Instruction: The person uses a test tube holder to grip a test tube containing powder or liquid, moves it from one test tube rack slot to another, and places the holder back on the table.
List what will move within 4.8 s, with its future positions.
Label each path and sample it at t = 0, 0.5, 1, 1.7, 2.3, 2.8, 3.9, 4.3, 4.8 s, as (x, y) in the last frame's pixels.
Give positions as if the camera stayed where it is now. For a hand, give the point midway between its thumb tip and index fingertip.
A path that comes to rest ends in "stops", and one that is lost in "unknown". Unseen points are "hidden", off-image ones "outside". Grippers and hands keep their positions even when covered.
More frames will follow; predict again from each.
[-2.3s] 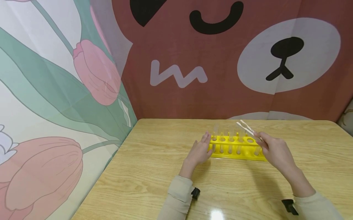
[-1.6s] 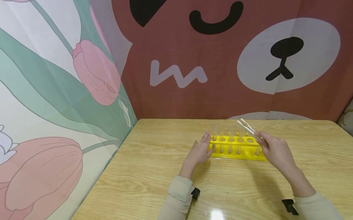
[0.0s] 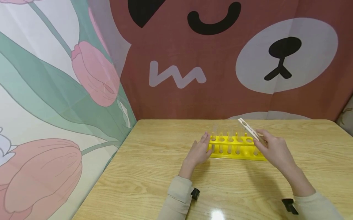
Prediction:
wooden test tube holder: (250, 130) (249, 131) (253, 132) (257, 136) (257, 138) (256, 141) (256, 144) stops
right hand: (256, 136) (256, 139) (261, 140) (265, 145) (266, 148) (266, 151) (267, 156) stops

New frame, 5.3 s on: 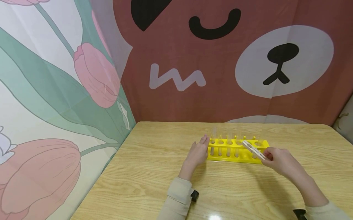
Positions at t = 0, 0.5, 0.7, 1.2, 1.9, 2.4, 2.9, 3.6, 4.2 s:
wooden test tube holder: (254, 150) (255, 153) (255, 154) (255, 155) (256, 158) (256, 161) (256, 162) (256, 165) (256, 167)
right hand: (264, 161) (266, 163) (266, 164) (266, 166) (267, 168) (268, 171) (268, 171) stops

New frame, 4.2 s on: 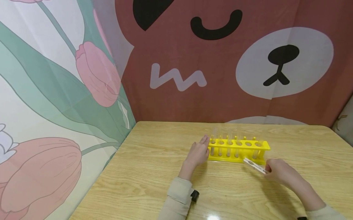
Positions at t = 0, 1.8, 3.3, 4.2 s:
wooden test tube holder: (256, 167) hidden (257, 175) hidden

